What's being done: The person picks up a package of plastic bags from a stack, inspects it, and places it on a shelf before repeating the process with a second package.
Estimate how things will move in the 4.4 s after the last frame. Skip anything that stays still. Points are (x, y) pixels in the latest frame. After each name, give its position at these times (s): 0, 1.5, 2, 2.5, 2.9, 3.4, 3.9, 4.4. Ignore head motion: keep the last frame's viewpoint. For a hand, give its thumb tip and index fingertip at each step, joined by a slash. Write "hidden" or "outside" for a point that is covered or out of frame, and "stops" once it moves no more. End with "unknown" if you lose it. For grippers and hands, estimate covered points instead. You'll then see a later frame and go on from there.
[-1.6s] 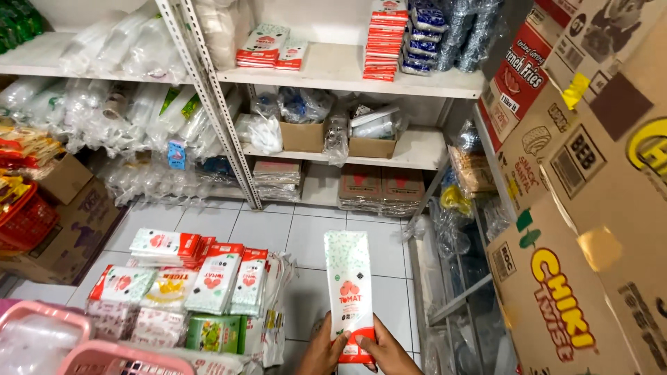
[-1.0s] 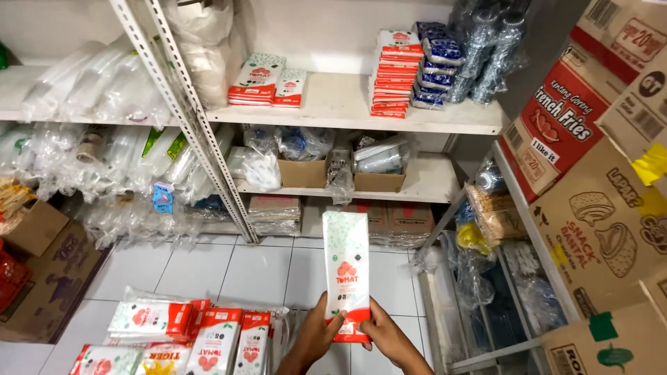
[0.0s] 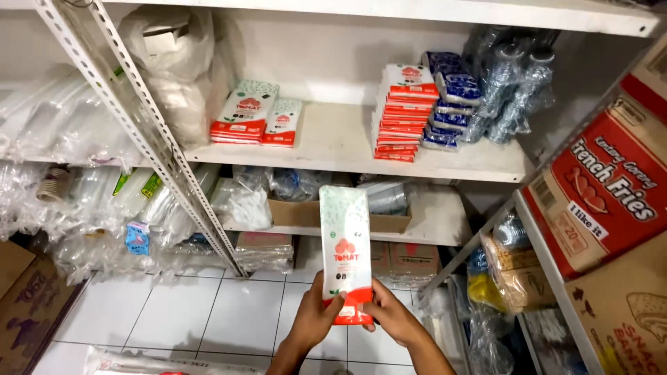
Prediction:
narrow red-and-white Tomat plastic bag package: (346, 254) (276, 107) (276, 103) (276, 102) (276, 102) (276, 102) (276, 102) hidden
left hand: (343, 293)/(335, 269) (265, 142)/(260, 133) (269, 147)/(258, 135) (298, 178)/(296, 165) (331, 218)/(330, 211) (325, 274)/(322, 267) (277, 356)/(269, 347) outside
right hand: (360, 303)/(350, 279) (283, 140)/(286, 124) (281, 138)/(282, 124) (303, 169)/(302, 156) (340, 221)/(339, 212) (341, 262)/(337, 258) (282, 335)/(274, 328) outside

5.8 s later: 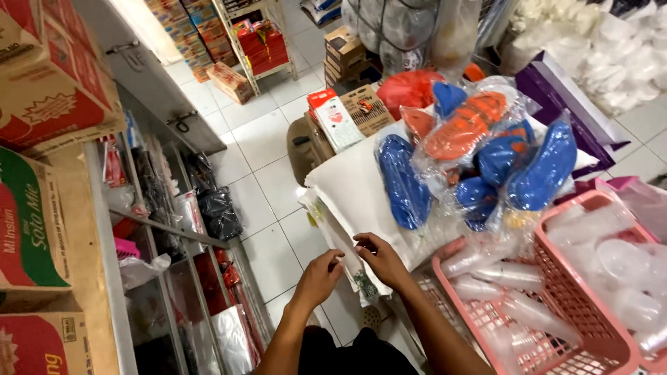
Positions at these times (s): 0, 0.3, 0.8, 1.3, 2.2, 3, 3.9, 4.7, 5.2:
narrow red-and-white Tomat plastic bag package: (336, 120) (336, 120) (336, 120) (336, 120) (327, 112) (299, 124) (244, 263) outside outside
left hand: (342, 265)/(342, 255) (287, 216)/(288, 211) (266, 167)/(272, 166) (273, 136)/(277, 138) (313, 97)/(322, 81) (308, 116)/(320, 119) (258, 238)/(266, 238) outside outside
right hand: (357, 249)/(354, 240) (311, 214)/(316, 205) (294, 162)/(301, 159) (324, 136)/(343, 115) (318, 119)/(340, 103) (279, 123)/(301, 116) (214, 282)/(235, 299) outside outside

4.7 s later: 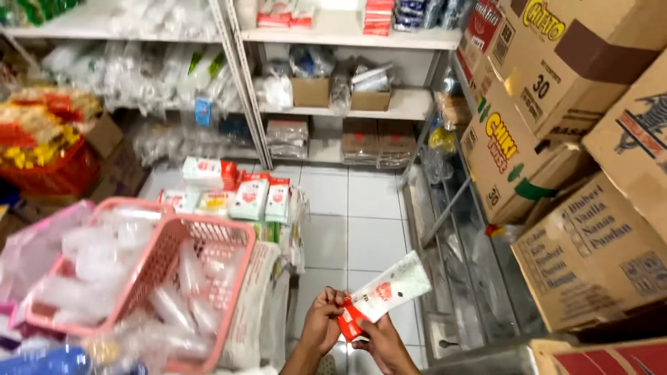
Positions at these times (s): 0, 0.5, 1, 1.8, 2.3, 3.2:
narrow red-and-white Tomat plastic bag package: (384, 294) (382, 240) (377, 168) (360, 109) (332, 63) (327, 28)
left hand: (339, 309)/(330, 297) (342, 277)/(337, 263) (346, 224)/(345, 213) (349, 156)/(348, 157) (330, 111)/(328, 112) (321, 81)/(318, 78)
right hand: (361, 317)/(364, 296) (363, 285)/(373, 267) (369, 215)/(372, 201) (361, 158)/(359, 153) (338, 110)/(337, 109) (335, 75)/(332, 66)

